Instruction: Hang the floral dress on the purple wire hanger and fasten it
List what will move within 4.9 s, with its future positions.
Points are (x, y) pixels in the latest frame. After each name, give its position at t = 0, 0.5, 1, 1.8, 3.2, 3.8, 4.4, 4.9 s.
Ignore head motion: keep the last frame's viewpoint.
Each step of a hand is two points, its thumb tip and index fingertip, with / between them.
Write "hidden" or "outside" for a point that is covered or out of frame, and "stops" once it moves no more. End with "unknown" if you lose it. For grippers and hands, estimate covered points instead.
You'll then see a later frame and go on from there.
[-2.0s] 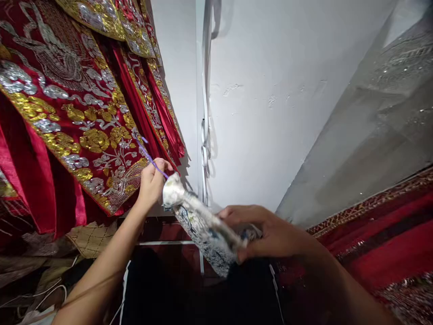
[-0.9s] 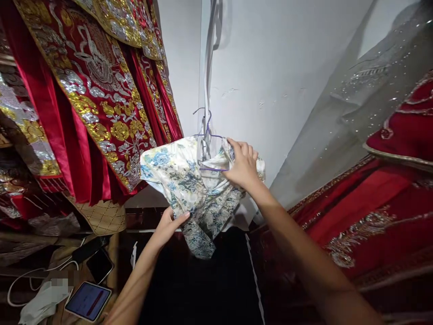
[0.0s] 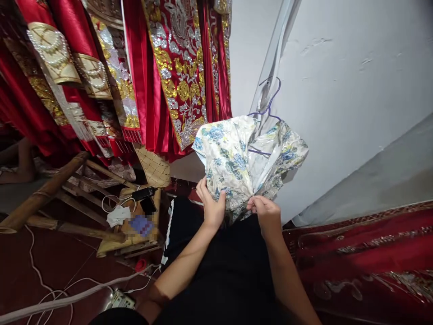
floral dress: (244, 167) (254, 168) (250, 169) (242, 165) (244, 186) (245, 180) (238, 185) (258, 174)
purple wire hanger: (264, 131) (264, 131) (264, 131) (264, 131) (264, 131) (264, 131) (277, 133) (274, 118)
left hand: (227, 193)/(213, 178) (244, 201)/(247, 198) (252, 205)/(253, 208) (196, 123)/(198, 126) (229, 181)/(218, 184) (215, 147)/(209, 146) (225, 131)/(238, 119) (228, 123)/(226, 124)
right hand: (251, 200)/(247, 204) (250, 196)/(245, 200) (275, 129)/(267, 134) (254, 175)/(249, 181) (266, 151)/(264, 145) (288, 162)/(286, 163) (279, 167)/(273, 164) (334, 132)/(316, 141)

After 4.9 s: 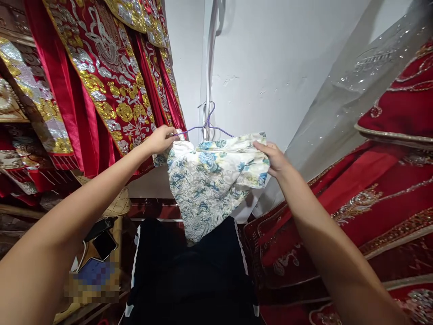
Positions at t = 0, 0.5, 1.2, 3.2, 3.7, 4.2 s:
floral dress: (210, 181) (209, 185) (207, 199) (204, 169) (203, 181) (202, 174)
left hand: (178, 138)/(177, 139) (179, 143)/(179, 136) (208, 139)/(208, 143) unknown
right hand: (250, 141)/(244, 148) (253, 146)/(245, 150) (223, 219)/(214, 185) (227, 153)/(230, 129) (234, 162)/(225, 142) (215, 161)/(209, 150)

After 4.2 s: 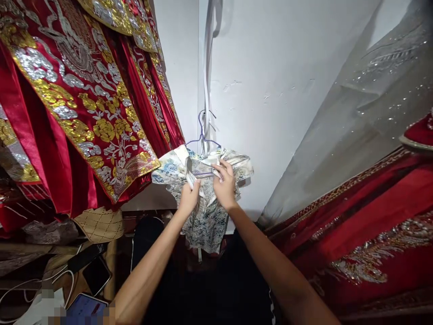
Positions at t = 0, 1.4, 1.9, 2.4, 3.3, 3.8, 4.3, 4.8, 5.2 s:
floral dress: (204, 194) (200, 194) (206, 191) (204, 195) (203, 196) (213, 199) (209, 247) (215, 236) (201, 213)
left hand: (201, 181)/(198, 192) (222, 214)/(223, 213) (208, 227)/(205, 221) (213, 227)/(215, 229) (178, 150)/(181, 150) (168, 200)/(168, 197) (212, 212)/(216, 214) (202, 213)/(198, 228) (171, 207)/(162, 211)
right hand: (218, 177)/(210, 166) (216, 218)/(214, 226) (206, 222)/(209, 235) (214, 169)/(214, 178) (203, 178)/(203, 186) (213, 208)/(210, 219) (220, 204)/(202, 206) (222, 200)/(226, 202) (219, 165)/(219, 170)

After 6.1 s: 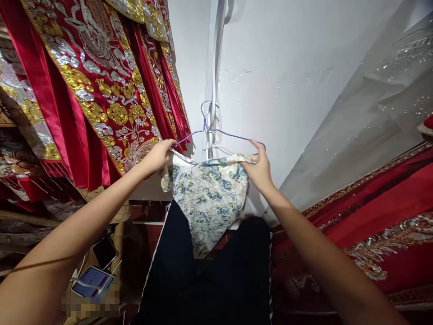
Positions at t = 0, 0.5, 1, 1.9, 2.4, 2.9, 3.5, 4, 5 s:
floral dress: (208, 197) (214, 188) (214, 187) (209, 236) (182, 246) (206, 184) (208, 189) (206, 191) (205, 192)
purple wire hanger: (210, 144) (210, 137) (208, 138) (202, 176) (210, 176) (227, 137) (216, 147) stops
left hand: (167, 153)/(178, 144) (170, 139)/(169, 136) (182, 138)/(176, 147) (207, 170)/(208, 173) (221, 172)/(232, 168) (179, 178)/(179, 172) (198, 216)/(194, 206) (201, 217)/(188, 204) (189, 213)/(178, 202)
right hand: (240, 159)/(251, 141) (257, 155)/(259, 156) (243, 160)/(239, 155) (214, 186)/(213, 162) (211, 198)/(216, 164) (236, 161)/(253, 137) (243, 182)/(247, 172) (216, 207)/(216, 208) (226, 208)/(224, 209)

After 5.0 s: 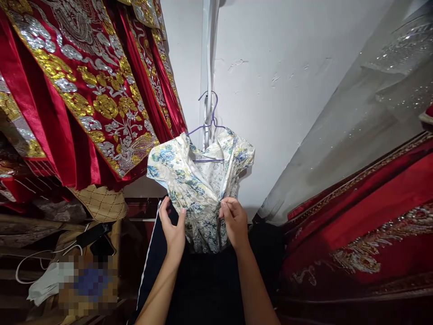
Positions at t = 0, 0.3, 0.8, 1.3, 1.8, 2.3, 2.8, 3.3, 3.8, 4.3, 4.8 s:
floral dress: (202, 188) (211, 179) (208, 180) (209, 181) (211, 178) (211, 180) (213, 187) (204, 180) (210, 182) (201, 217) (204, 214)
left hand: (185, 209)/(174, 198) (208, 209)/(208, 202) (214, 206)/(215, 204) (212, 209)/(213, 207) (216, 217)/(216, 220) (213, 219)/(213, 221) (215, 144)/(219, 137) (165, 119)/(166, 126) (173, 176)/(170, 176) (213, 177)/(214, 179) (197, 206)/(194, 211)
right hand: (223, 204)/(221, 205) (215, 205)/(213, 205) (216, 201)/(214, 202) (218, 187)/(217, 189) (223, 162)/(221, 165) (220, 142)/(219, 144) (225, 144)/(222, 144) (210, 178)/(207, 177) (213, 196)/(211, 197) (206, 206)/(202, 204) (214, 185)/(209, 178)

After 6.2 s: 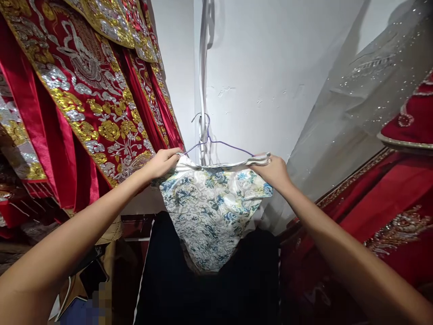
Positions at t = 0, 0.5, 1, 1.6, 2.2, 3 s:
floral dress: (211, 209) (208, 204) (212, 208) (223, 193) (183, 252) (193, 197)
purple wire hanger: (211, 153) (203, 152) (208, 153) (225, 141) (184, 182) (193, 145)
left hand: (179, 157)/(181, 162) (175, 149)/(168, 151) (177, 158)/(173, 162) (200, 142)/(199, 141) (199, 167)/(203, 174) (156, 187)/(173, 186)

